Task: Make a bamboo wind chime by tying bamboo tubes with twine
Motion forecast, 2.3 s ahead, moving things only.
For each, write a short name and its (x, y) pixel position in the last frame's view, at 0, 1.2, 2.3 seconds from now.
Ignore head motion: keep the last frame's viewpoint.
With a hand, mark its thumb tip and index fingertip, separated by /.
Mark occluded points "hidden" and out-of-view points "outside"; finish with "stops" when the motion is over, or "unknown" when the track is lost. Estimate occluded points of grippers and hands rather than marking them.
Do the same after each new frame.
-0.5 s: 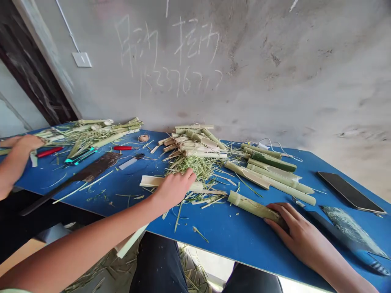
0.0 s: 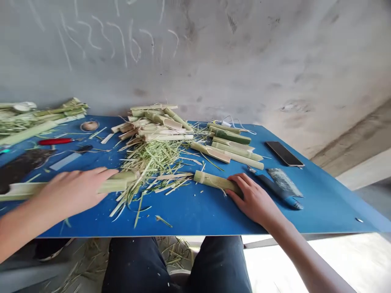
bamboo tube with notched end: (73, 186) (104, 190) (104, 190)
short bamboo tube with slanted end: (219, 182) (196, 195) (206, 201)
left hand: (101, 187)/(112, 173) (65, 141)/(72, 151) (119, 159)/(135, 156)
right hand: (227, 189)/(226, 181) (194, 202)/(200, 190) (214, 211)/(214, 196)

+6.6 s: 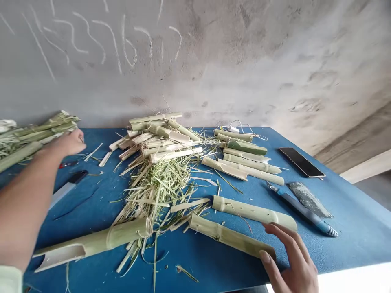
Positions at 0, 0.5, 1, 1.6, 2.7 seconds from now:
ball of twine: (89, 155) outside outside hidden outside
left hand: (93, 134)/(90, 141) outside outside unknown
right hand: (263, 248)/(262, 227) outside outside unknown

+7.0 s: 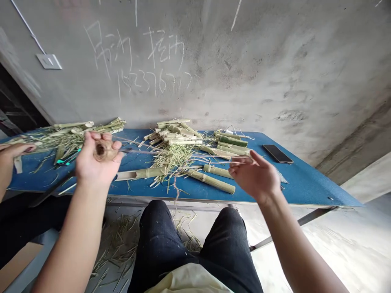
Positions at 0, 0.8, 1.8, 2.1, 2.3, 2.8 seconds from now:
ball of twine: (103, 150) (114, 151) (92, 132) hidden hidden hidden
left hand: (96, 126)/(101, 142) (128, 134)/(126, 137) (107, 139)/(98, 136) unknown
right hand: (248, 151)/(254, 165) (289, 182)/(280, 176) unknown

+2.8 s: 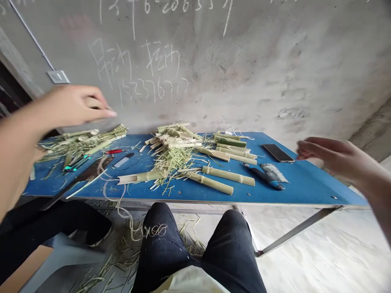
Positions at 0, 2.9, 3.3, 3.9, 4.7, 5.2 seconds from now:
ball of twine: hidden (125, 163) (157, 168) (154, 182) (161, 187) (179, 191)
blue and black utility knife: (266, 177) (266, 177) (266, 177) (252, 160) (196, 178) (204, 172)

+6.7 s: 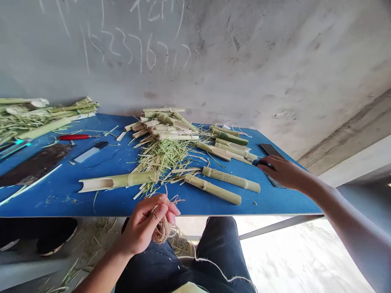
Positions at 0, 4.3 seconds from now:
short bamboo tube with slanted end: (213, 189) (203, 184)
ball of twine: (161, 230) (100, 118)
blue and black utility knife: (264, 164) (224, 164)
cut length of twine: (214, 265) (178, 221)
left hand: (167, 204)/(172, 222) (127, 204)/(126, 212)
right hand: (258, 163)/(257, 164) (201, 189)/(203, 201)

